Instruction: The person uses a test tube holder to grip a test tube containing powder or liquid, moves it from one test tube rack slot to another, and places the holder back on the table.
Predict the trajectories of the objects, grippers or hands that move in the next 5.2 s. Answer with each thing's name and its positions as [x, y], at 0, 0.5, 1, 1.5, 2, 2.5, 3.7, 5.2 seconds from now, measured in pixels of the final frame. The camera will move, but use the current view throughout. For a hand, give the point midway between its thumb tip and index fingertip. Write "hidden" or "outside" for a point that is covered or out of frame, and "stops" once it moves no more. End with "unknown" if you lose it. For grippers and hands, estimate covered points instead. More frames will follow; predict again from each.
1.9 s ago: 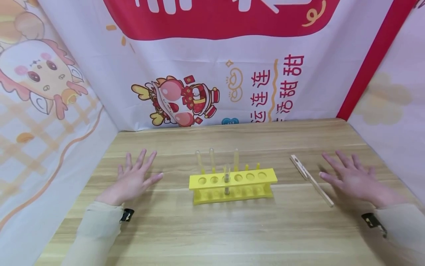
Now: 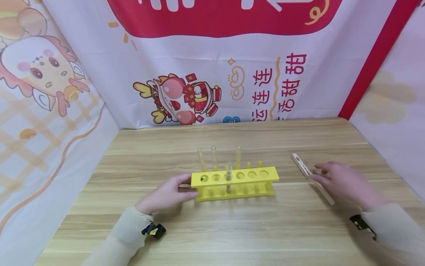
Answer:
wooden test tube holder: [313, 179] [312, 179] [314, 166] [324, 142] [286, 165] [268, 172] [253, 162] [248, 178]
right hand: [308, 172] [303, 178] [309, 169] [315, 148] [284, 171] [267, 176] [253, 167] [248, 183]

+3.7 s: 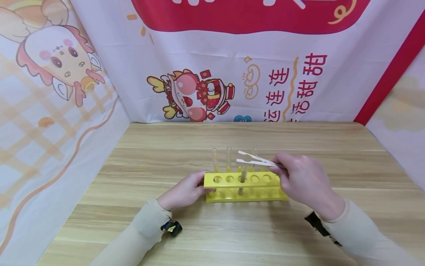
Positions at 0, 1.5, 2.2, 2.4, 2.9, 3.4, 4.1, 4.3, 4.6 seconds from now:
wooden test tube holder: [269, 163] [262, 180] stops
right hand: [268, 168] [262, 184] [260, 183] stops

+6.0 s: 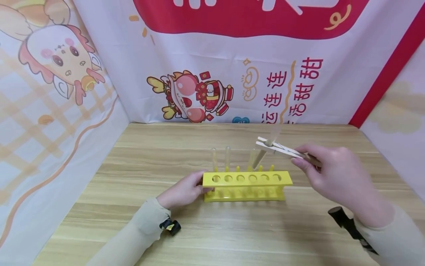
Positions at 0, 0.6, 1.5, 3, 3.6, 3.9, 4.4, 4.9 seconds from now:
wooden test tube holder: [291, 152] [308, 149] [311, 157] [301, 169] [297, 176] [295, 178] [297, 181] [296, 182]
glass test tube with dark contents: [265, 148] [283, 144] [287, 152] [281, 163] [276, 174] [276, 176] stops
right hand: [289, 161] [306, 157] [311, 164] [300, 177] [296, 182] stops

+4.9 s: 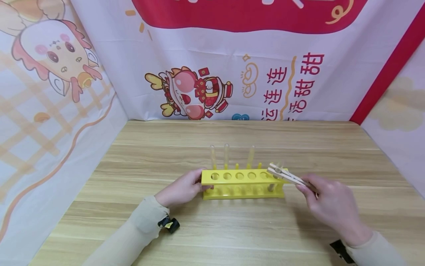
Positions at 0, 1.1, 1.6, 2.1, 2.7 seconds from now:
wooden test tube holder: [296, 180] [325, 153] [322, 159] [317, 165] [318, 170]
right hand: [294, 183] [319, 159] [316, 163] [310, 168] [312, 174]

